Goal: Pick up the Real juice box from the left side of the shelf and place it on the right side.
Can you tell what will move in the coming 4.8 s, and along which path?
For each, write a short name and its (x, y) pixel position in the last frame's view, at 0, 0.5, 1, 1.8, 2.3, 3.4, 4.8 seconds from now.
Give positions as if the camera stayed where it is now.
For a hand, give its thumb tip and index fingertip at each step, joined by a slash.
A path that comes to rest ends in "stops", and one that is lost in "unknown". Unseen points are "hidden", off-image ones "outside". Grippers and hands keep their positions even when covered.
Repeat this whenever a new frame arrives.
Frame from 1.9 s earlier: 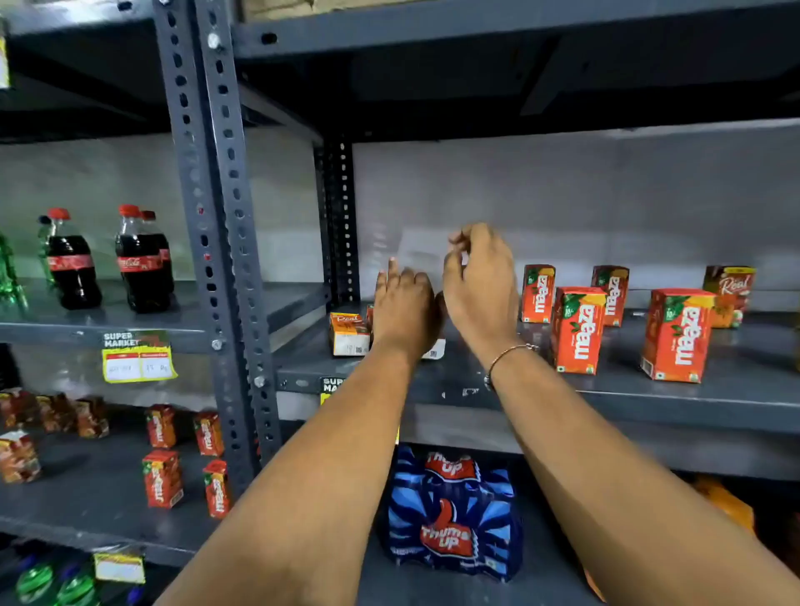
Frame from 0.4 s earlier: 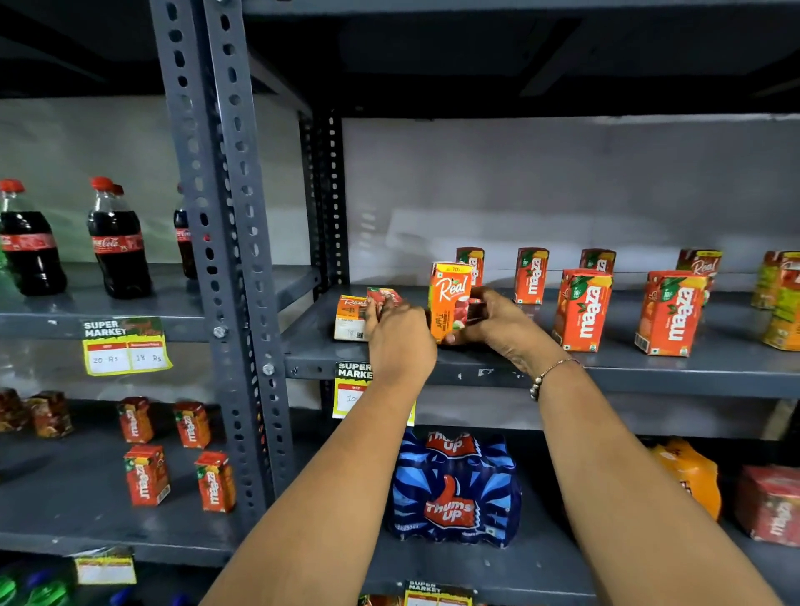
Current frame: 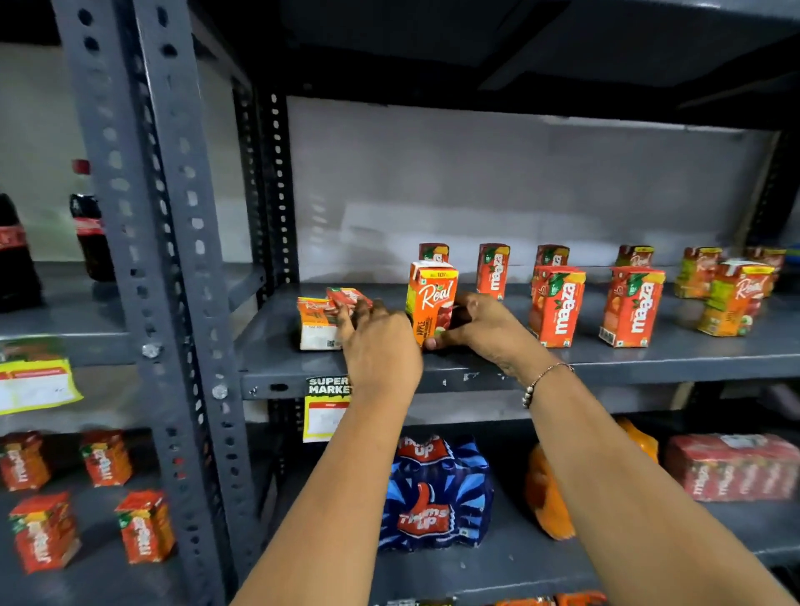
orange Real apple juice box: (431, 304) (713, 266) outside outside outside outside outside
left hand: (406, 335)/(398, 323) (443, 339)/(427, 351) (710, 380)/(651, 383) outside outside outside outside
right hand: (424, 347)/(427, 316) (692, 323)/(679, 293) outside outside outside outside outside

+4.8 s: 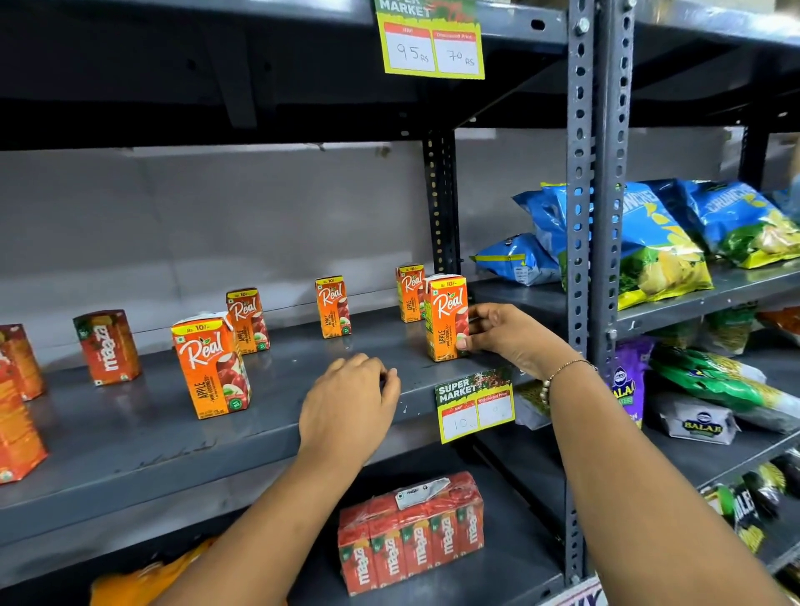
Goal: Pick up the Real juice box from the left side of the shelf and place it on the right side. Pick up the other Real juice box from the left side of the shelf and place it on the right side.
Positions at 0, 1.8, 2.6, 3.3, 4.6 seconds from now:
orange Real apple juice box: hidden outside outside outside (331, 343)
left hand: (390, 364)/(383, 379) outside outside outside (315, 456)/(301, 423)
right hand: (456, 347)/(449, 328) outside outside outside (330, 382)/(356, 354)

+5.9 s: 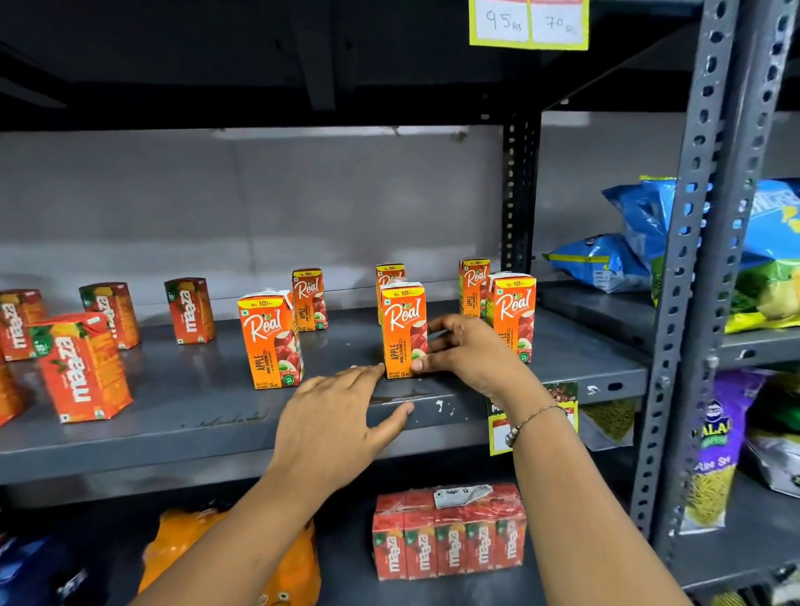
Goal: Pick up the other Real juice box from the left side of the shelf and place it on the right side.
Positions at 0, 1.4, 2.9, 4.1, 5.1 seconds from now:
left hand: (407, 402)/(377, 381) (412, 401)/(383, 377) (272, 370)/(271, 357) (236, 361)/(233, 356) (353, 373)/(387, 342)
right hand: (412, 370)/(419, 340) (414, 369)/(423, 338) (313, 373)/(317, 360) (425, 351)/(422, 342) (442, 363)/(433, 347)

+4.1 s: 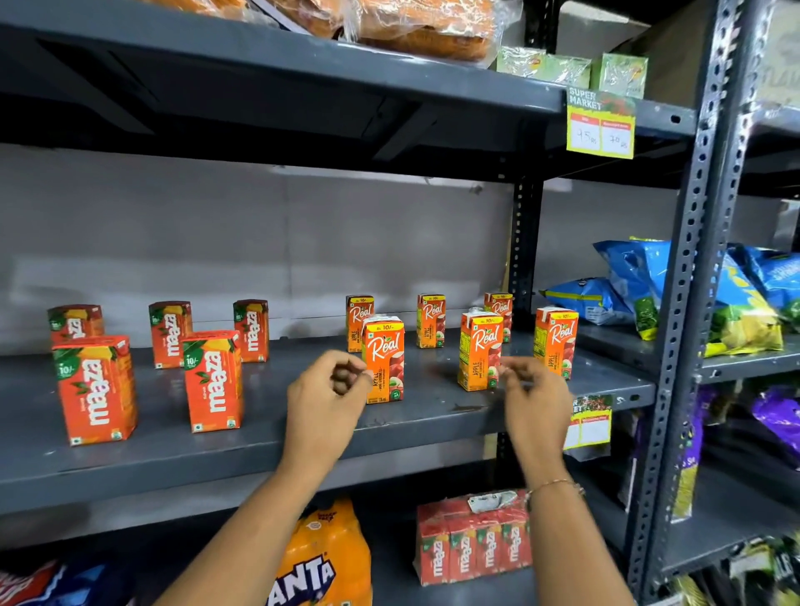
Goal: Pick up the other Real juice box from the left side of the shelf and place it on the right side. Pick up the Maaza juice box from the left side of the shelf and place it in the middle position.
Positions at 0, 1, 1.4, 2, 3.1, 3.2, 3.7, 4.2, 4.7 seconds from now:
orange Real apple juice box: (556, 344) (556, 344) (556, 344) (556, 344) (535, 345) (533, 345) (530, 345) (542, 343) (542, 343)
left hand: (369, 375)/(368, 370) (446, 386)/(467, 361) (446, 386)/(468, 362) (449, 387)/(468, 363) (539, 385)/(555, 360) (539, 386)/(558, 360) (539, 387)/(555, 362) (394, 407)/(418, 378) (45, 439)/(99, 405)
right hand: (504, 368)/(499, 361) (504, 380)/(494, 366) (507, 379)/(493, 367) (496, 376)/(492, 367) (576, 376)/(565, 363) (578, 375)/(567, 362) (580, 378)/(570, 364) (502, 369)/(497, 356) (123, 423)/(109, 409)

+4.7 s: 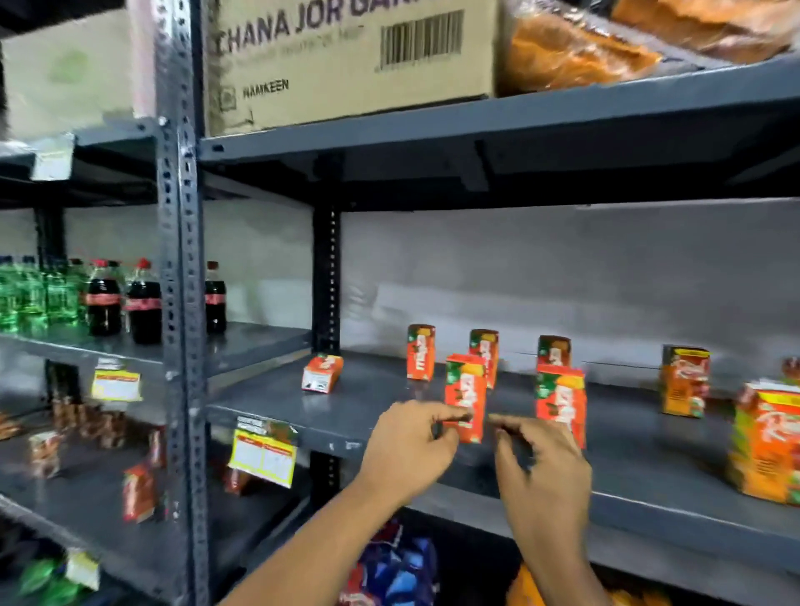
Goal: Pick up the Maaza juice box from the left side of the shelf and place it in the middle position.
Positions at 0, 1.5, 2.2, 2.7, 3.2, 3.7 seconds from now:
red Maaza juice box: (322, 372) (319, 365) (385, 384) stops
left hand: (448, 430)/(478, 413) (301, 371)/(307, 380) (359, 393)/(354, 392) (364, 391)/(356, 400) (357, 389)/(353, 398) (356, 390)/(355, 399)
right hand: (499, 434)/(488, 419) (314, 396)/(330, 370) (377, 414)/(395, 393) stops

